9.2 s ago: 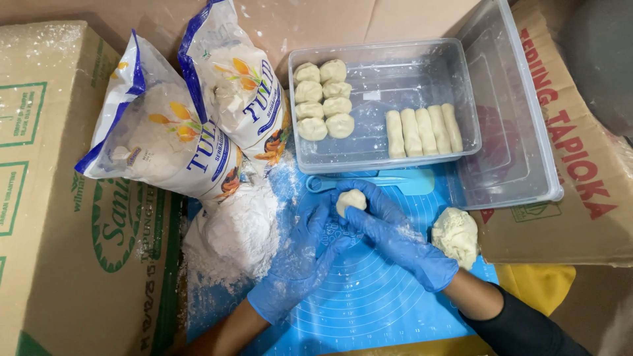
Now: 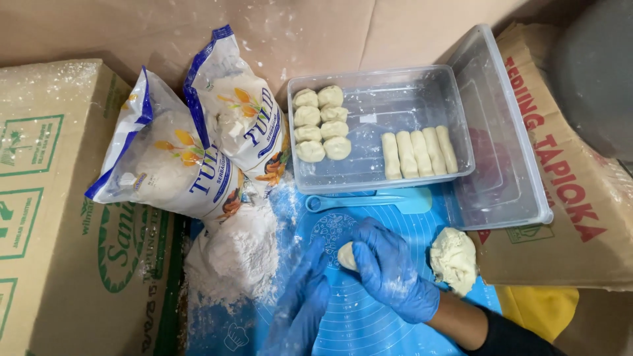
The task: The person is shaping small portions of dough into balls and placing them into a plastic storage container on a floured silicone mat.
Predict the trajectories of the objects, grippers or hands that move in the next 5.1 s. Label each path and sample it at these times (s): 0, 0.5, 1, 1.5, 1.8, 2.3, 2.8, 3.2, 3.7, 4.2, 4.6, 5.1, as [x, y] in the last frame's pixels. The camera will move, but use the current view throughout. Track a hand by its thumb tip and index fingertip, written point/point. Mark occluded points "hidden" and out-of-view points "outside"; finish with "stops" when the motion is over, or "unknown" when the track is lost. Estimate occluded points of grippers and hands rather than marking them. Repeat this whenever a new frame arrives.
small dough portion: [348, 256] [373, 263] [384, 254] [345, 267] [323, 274] [341, 257] [340, 255] [339, 259] [339, 264] [342, 259] [344, 255] [347, 250]
left hand: [325, 293]/[308, 242] [436, 344]/[406, 274] [373, 268]/[375, 244] [321, 245]/[319, 209] [300, 234]/[314, 213] [329, 238]/[335, 219] [333, 222]/[332, 205] [313, 223]/[322, 210] [309, 227]/[320, 215] [306, 211]/[316, 203] [310, 206]/[319, 204] [308, 215]/[317, 222]
right hand: [354, 243]/[346, 250] [374, 271]/[384, 206] [380, 244]/[384, 190] [344, 271]/[337, 217] [324, 283]/[306, 253] [345, 268]/[326, 231] [340, 262]/[332, 241] [316, 302]/[309, 243] [327, 281]/[312, 249] [313, 298]/[309, 248] [311, 298]/[302, 255] [336, 280]/[340, 214]

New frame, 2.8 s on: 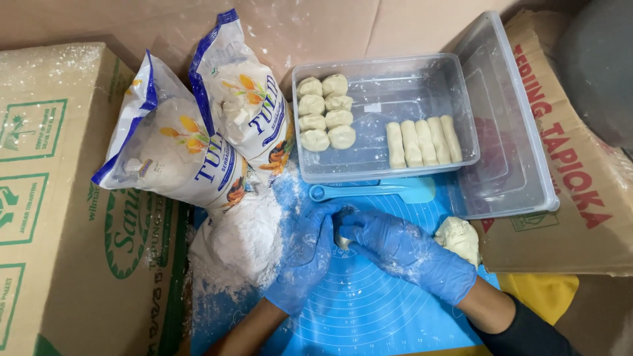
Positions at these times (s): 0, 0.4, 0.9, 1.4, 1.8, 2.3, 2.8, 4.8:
small dough portion: [343, 240] [343, 244] [342, 249] [345, 244] [347, 240] [351, 235] [349, 221] [360, 265]
left hand: [336, 208]/[335, 191] [316, 209]/[325, 196] [313, 213]/[324, 201] [309, 197]/[319, 189] [313, 191]/[322, 190] [311, 201]/[320, 208] [311, 204]/[309, 194] [381, 303]/[402, 270]
right hand: [343, 247]/[335, 227] [320, 287]/[312, 229] [330, 265]/[315, 234] [317, 283]/[312, 233] [314, 283]/[305, 241] [339, 265]/[342, 201] [331, 275]/[326, 206] [374, 176]/[367, 198]

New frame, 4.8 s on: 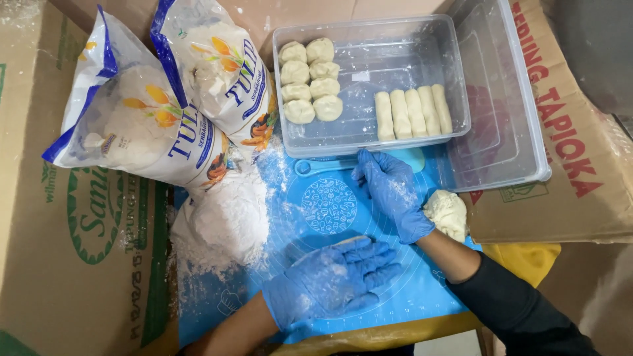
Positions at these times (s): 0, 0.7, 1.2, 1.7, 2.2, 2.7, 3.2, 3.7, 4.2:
small dough portion: [348, 241] hidden hidden [363, 220] [371, 225] [380, 232] [375, 232] [371, 232] [367, 232]
left hand: [369, 278]/[391, 245] [366, 256]/[381, 213] [366, 251]/[379, 217] [366, 265]/[384, 233] [372, 276]/[382, 230] [377, 272]/[384, 216] [378, 271]/[388, 222] [376, 292]/[398, 247] [372, 262]/[372, 204]

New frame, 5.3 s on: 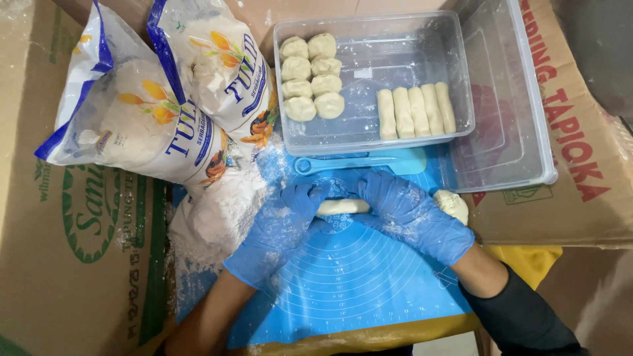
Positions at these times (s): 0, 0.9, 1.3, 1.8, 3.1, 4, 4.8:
light blue spatula: [361, 162] [361, 162] [355, 170] [456, 201] [359, 179] [353, 167] [353, 167]
left hand: [328, 215]/[324, 190] [329, 227]/[320, 190] [328, 237]/[307, 191] [329, 233]/[309, 198] [330, 232]/[313, 194] [330, 234]/[305, 206] [327, 231]/[314, 187]
right hand: [348, 214]/[338, 182] [349, 212]/[344, 183] [354, 169]/[354, 161] [406, 190]/[403, 187] [365, 185]/[365, 171] [462, 224]/[452, 203] [350, 215]/[344, 187]

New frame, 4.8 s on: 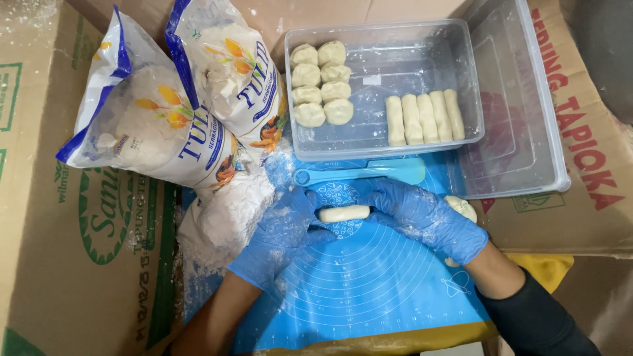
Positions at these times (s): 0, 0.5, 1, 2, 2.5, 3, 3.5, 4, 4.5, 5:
small dough portion: [344, 214] [343, 213] [338, 215] [368, 215] [365, 223] [402, 111] [386, 122] [381, 123] [378, 114] [375, 119]
left hand: [334, 236]/[321, 192] [333, 233]/[322, 188] [343, 230]/[323, 186] [372, 242]/[355, 198] [358, 238]/[363, 212] [342, 225]/[334, 214] [344, 227]/[334, 222] [339, 226]/[334, 215] [341, 226]/[333, 217] [345, 226]/[332, 218]
right hand: [358, 221]/[353, 192] [359, 219]/[354, 187] [341, 233]/[341, 196] [358, 227]/[357, 192] [360, 231]/[355, 208] [397, 106]/[410, 81] [381, 103]/[382, 95] [368, 94]/[374, 95] [389, 137]/[374, 137] [359, 110]/[386, 108]

